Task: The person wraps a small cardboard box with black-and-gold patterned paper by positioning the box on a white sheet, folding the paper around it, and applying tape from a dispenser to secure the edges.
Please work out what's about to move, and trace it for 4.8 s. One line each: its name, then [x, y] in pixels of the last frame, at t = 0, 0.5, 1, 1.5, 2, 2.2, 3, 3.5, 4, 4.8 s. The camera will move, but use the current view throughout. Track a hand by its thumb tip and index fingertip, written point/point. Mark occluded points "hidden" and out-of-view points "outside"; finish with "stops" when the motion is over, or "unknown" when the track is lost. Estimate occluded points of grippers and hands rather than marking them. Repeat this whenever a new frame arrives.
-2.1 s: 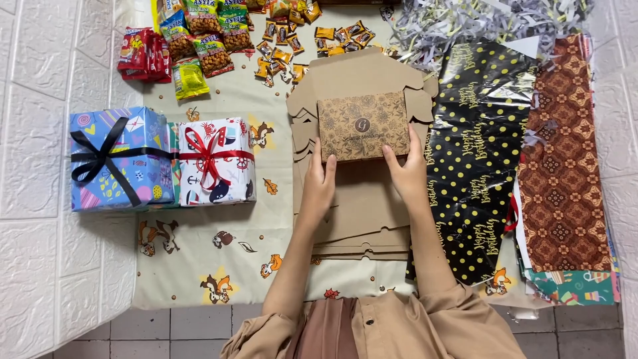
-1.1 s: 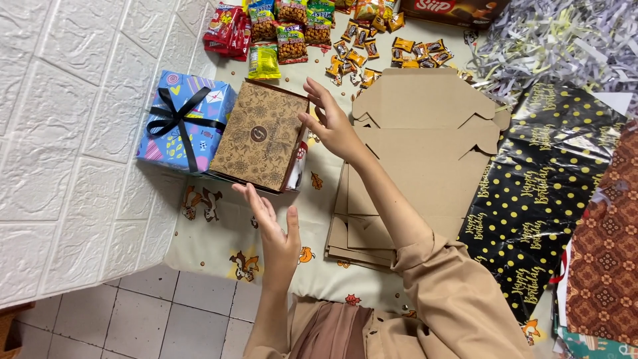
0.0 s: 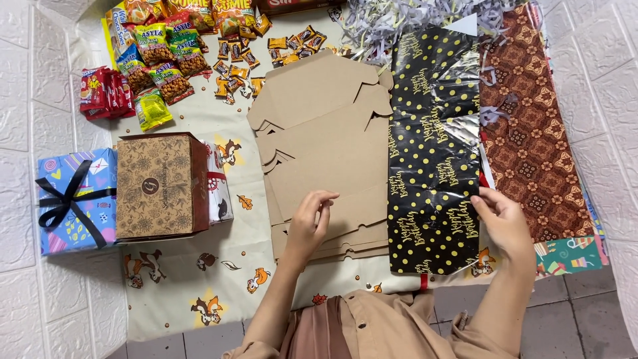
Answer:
black-and-gold birthday wrapping paper: [435, 150] [379, 156] [318, 165] [333, 136] [332, 134] [331, 132] [324, 134] [333, 136] [330, 134] [326, 133]
left hand: [327, 205]/[337, 198] [321, 197]/[316, 173] [304, 189]/[302, 178] [273, 161]/[261, 145] [321, 188]/[319, 169] [331, 209]/[325, 187] [303, 227]/[277, 208] [337, 162]/[332, 141] [336, 161]/[330, 138] [334, 162]/[326, 139]
right hand: [473, 200]/[479, 189] [382, 207]/[387, 214] [357, 214]/[376, 218] [422, 164]/[426, 159] [339, 185]/[334, 165] [321, 186]/[322, 166] [330, 179]/[336, 154] [345, 195]/[346, 170] [388, 246]/[389, 213] [300, 166]/[297, 144]

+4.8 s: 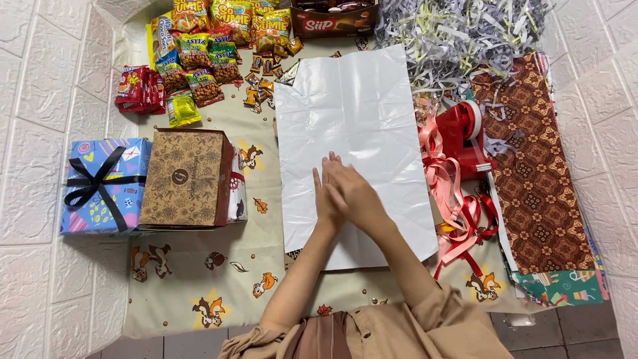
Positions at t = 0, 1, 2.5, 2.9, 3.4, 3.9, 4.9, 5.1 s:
small floral-printed cardboard box: [185, 178] [185, 178] [185, 178] [185, 178] [267, 156] [361, 162] [366, 179] [366, 179]
black-and-gold birthday wrapping paper: [353, 158] [358, 147] [350, 173] [349, 190] [349, 190] [349, 190] [363, 219] [366, 219]
left hand: [350, 187]/[345, 164] [353, 184]/[345, 164] [310, 196]/[309, 173] [219, 273]/[188, 272] [265, 228]/[237, 209] [327, 198]/[318, 175] [303, 306]/[303, 298] [301, 299]/[300, 296]
right hand: [324, 186]/[323, 165] [293, 101]/[295, 93] [330, 162]/[330, 138] [221, 163]/[223, 142] [314, 157]/[319, 141] [402, 181]/[407, 175] [451, 288]/[437, 275] [451, 290]/[441, 277]

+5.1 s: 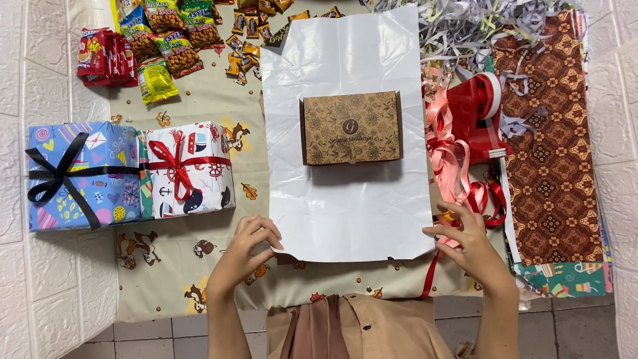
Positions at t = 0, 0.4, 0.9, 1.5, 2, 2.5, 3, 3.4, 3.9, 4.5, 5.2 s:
small floral-printed cardboard box: [351, 128] [351, 128] [351, 128] [351, 128] [351, 128] [351, 128] [351, 128] [351, 128] [351, 128] [351, 128] [344, 110]
black-and-gold birthday wrapping paper: [347, 172] [344, 170] [341, 122] [339, 118] [338, 122] [331, 110] [342, 113] [344, 106] [340, 100] [344, 131] [337, 163]
left hand: [279, 253]/[278, 251] [264, 165]/[256, 165] [267, 113]/[252, 103] [363, 163]/[364, 139] [365, 168]/[357, 135] [363, 166]/[352, 132] [338, 162]/[337, 154] [327, 151]/[335, 137] [321, 163]/[324, 150] [232, 160]/[245, 139] [310, 139]/[296, 119]
right hand: [434, 245]/[425, 231] [446, 178]/[444, 171] [428, 109]/[423, 113] [427, 101]/[425, 111] [358, 15]/outside [370, 64]/[372, 56] [369, 137]/[363, 134] [363, 151]/[359, 132] [358, 118]/[362, 120] [442, 90]/[443, 67] [381, 131]/[391, 101]

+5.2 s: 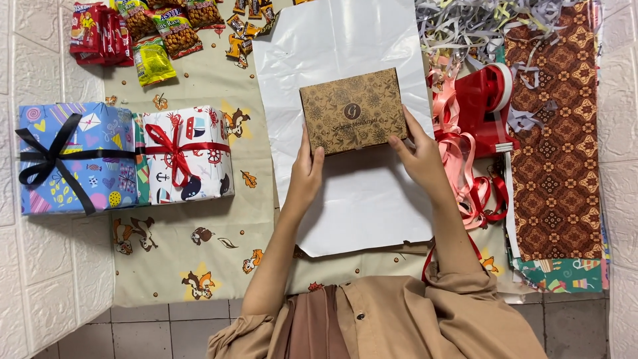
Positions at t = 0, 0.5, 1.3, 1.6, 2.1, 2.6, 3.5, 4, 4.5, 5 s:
small floral-printed cardboard box: [353, 111] [358, 136] [341, 121] [341, 121] [341, 121] [341, 121] [341, 121] hidden hidden hidden
black-and-gold birthday wrapping paper: [351, 170] [351, 170] [340, 103] [339, 105] [340, 146] [333, 127] [322, 122] [323, 111] [341, 128] [347, 143]
left hand: [319, 143]/[304, 120] [323, 170]/[309, 144] [288, 271]/[303, 238] [292, 254]/[286, 255] [255, 163]/[243, 155] [356, 182]/[358, 158] [362, 182]/[354, 152] [364, 187]/[353, 164] [337, 207]/[347, 194] [298, 183]/[297, 193]
right hand: [391, 136]/[404, 104] [397, 165]/[409, 133] [446, 238]/[428, 225] [450, 215]/[439, 218] [432, 127]/[431, 140] [424, 124]/[423, 140] [324, 12]/outside [371, 136]/[377, 139] [362, 158]/[368, 161] [362, 170]/[348, 160]

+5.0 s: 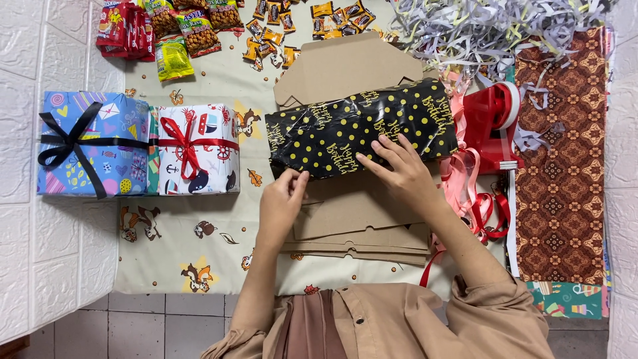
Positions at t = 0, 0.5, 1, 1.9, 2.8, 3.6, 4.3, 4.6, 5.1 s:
black-and-gold birthday wrapping paper: [361, 130] [371, 136] [369, 135] [368, 128] [365, 130] [369, 128] [360, 100] stops
left hand: [308, 174]/[307, 184] [287, 148]/[271, 128] [287, 153]/[271, 142] [354, 166]/[355, 144] [353, 168]/[355, 147] [353, 165]/[357, 144] [336, 147]/[345, 141] [324, 149]/[329, 149] [326, 151]/[322, 145]
right hand: [371, 166]/[359, 156] [375, 170]/[362, 160] [374, 169]/[362, 160] [389, 168]/[405, 138] [391, 172]/[411, 137] [388, 172]/[383, 160] [404, 122]/[387, 124] [399, 120]/[386, 123] [396, 120]/[387, 122]

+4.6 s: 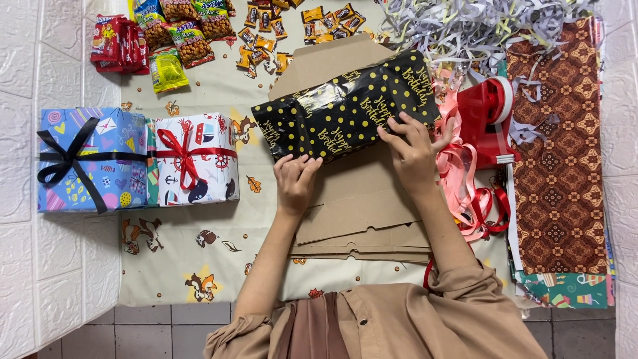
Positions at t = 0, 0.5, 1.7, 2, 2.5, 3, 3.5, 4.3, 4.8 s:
black-and-gold birthday wrapping paper: [346, 110] [345, 109] [347, 105] [347, 106] [341, 117] [339, 116] [349, 114] [357, 111] [359, 110]
right hand: [386, 131]/[373, 134] [383, 130]/[374, 133] [388, 129]/[385, 128] [386, 138]/[386, 126] [385, 144]/[398, 121] [386, 145]/[404, 116] [492, 138]/[501, 126] [497, 148]/[501, 153] [510, 155]/[507, 164]

